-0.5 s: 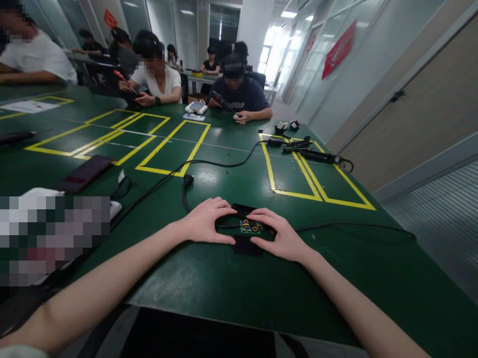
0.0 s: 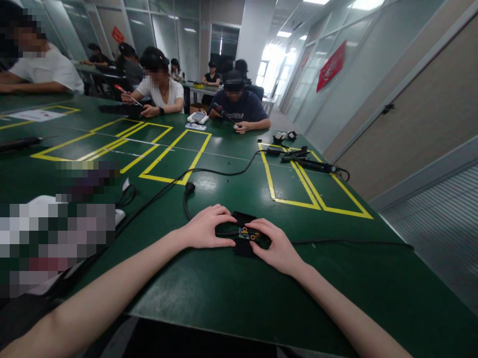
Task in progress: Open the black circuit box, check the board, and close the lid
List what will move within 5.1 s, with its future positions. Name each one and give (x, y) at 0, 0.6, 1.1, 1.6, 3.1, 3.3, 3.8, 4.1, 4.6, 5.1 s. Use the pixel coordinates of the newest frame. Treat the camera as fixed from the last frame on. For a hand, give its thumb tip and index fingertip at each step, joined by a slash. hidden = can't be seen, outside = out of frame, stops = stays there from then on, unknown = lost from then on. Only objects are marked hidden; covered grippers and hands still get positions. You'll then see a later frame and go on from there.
green circuit board with black power cord: (248, 234) (244, 230) (244, 232) (242, 228) (243, 239) stops
left hand: (235, 246)/(237, 224) (230, 236)/(235, 221) (229, 231)/(236, 224) (223, 226)/(233, 226) (224, 218)/(206, 230) (226, 221)/(207, 233) (230, 224)/(213, 235) (230, 225)/(215, 236) (234, 228)/(219, 239) (236, 228)/(222, 238)
right hand: (253, 242)/(243, 229) (243, 236)/(238, 219) (238, 235)/(239, 224) (249, 229)/(245, 214) (267, 226)/(285, 244) (266, 227)/(283, 244) (265, 225)/(282, 241) (261, 229)/(272, 245) (255, 233)/(247, 236) (255, 232)/(246, 233)

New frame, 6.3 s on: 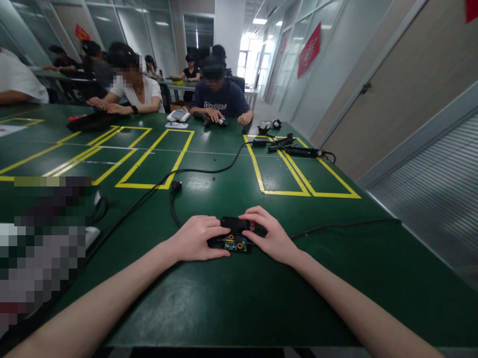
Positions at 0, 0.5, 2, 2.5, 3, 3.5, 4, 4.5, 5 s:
black plastic box lid: (235, 225) (238, 225) (237, 236) (237, 237) (236, 235) (236, 236) (241, 231) (239, 232) (248, 219)
black plastic box base: (236, 249) (236, 248) (237, 244) (237, 244) (236, 242) (237, 243) (241, 239) (239, 240) (246, 226)
left hand: (230, 254)/(230, 234) (228, 251)/(231, 232) (227, 244)/(232, 231) (232, 245)/(231, 238) (232, 244)/(235, 227) (233, 245)/(238, 232) (228, 237)/(243, 228) (235, 241)/(230, 228) (230, 231)/(234, 210)
right hand: (244, 231)/(237, 222) (246, 230)/(239, 219) (239, 250)/(236, 234) (238, 248)/(240, 239) (238, 244)/(236, 233) (238, 247)/(234, 232) (242, 238)/(236, 227) (239, 245)/(236, 228) (248, 225)/(250, 224)

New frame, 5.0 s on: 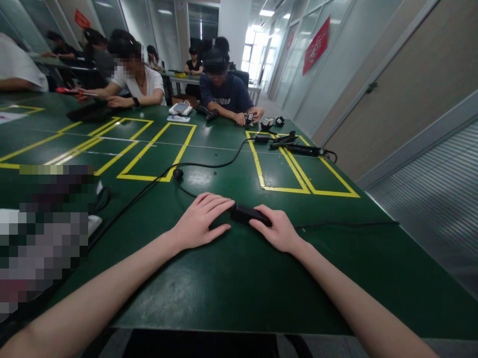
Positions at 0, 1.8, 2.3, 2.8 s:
black plastic box lid: (247, 213) (355, 177) (354, 180) (353, 182)
black plastic box base: (246, 220) (357, 182) (354, 185) (351, 187)
left hand: (230, 225)/(234, 204) (224, 225)/(229, 221) stops
right hand: (248, 219)/(249, 218) (356, 178)/(355, 190) unknown

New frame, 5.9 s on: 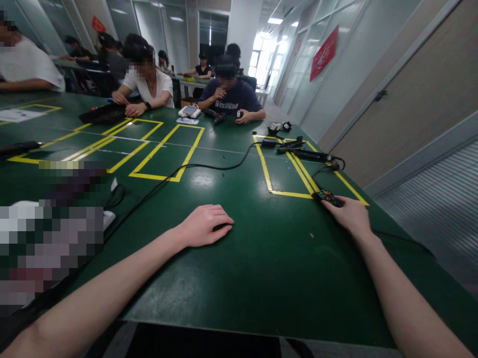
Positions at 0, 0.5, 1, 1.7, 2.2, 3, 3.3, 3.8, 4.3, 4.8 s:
green circuit board with black power cord: hidden (232, 250) (238, 232) (235, 231) (235, 229) (233, 231) (236, 227) (239, 221) stops
black plastic box lid: hidden (226, 233) (236, 221) (235, 213) (235, 213) (235, 213) (235, 213) (235, 213) (235, 213) (237, 208)
left hand: (231, 227)/(233, 227) (238, 241)/(229, 231) (233, 245)/(232, 229) (229, 246)/(228, 225) (227, 238)/(229, 223) (229, 238)/(225, 226) (229, 229)/(229, 221) (217, 220)/(217, 222) stops

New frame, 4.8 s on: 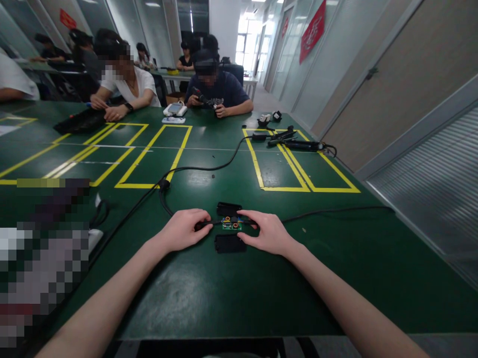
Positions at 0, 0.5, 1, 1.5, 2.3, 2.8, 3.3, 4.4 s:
green circuit board with black power cord: (232, 224) (232, 223) (232, 223) (232, 223) (235, 233) (233, 234) (232, 224) (231, 225)
black plastic box base: (230, 244) (234, 239) (233, 238) (234, 239) (234, 240) (234, 240) (233, 228) (231, 229)
left hand: (210, 226)/(208, 227) (211, 224)/(209, 226) (211, 225)/(210, 225) (212, 224)/(210, 225) (215, 220)/(201, 234) (215, 217)/(203, 231) (213, 213)/(203, 226) (218, 214)/(210, 225)
right hand: (240, 234)/(235, 214) (242, 228)/(237, 213) (238, 234)/(236, 211) (238, 229)/(238, 215) (250, 220)/(267, 232) (246, 221)/(262, 235) (246, 215)/(255, 229) (244, 221)/(245, 228)

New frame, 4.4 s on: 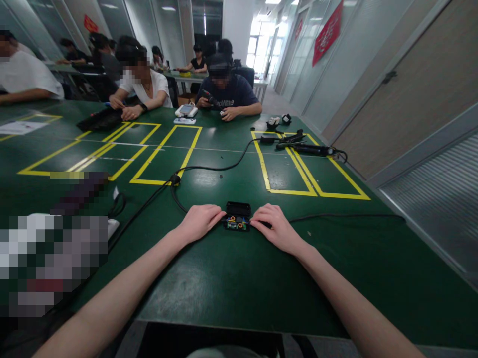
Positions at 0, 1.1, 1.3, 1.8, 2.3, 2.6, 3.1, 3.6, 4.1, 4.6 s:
left hand: (225, 213)/(215, 222) (226, 221)/(222, 225) (225, 221)/(223, 224) (227, 232)/(232, 215) (227, 232)/(233, 218) (227, 232)/(233, 219) (228, 232)/(235, 222) stops
right hand: (249, 221)/(249, 227) (246, 219)/(239, 212) (247, 218)/(241, 218) (248, 220)/(239, 220) (247, 221)/(239, 221) (247, 221)/(240, 225) (250, 216)/(240, 212) (249, 216)/(239, 217) (250, 217)/(240, 215) (251, 216)/(245, 214)

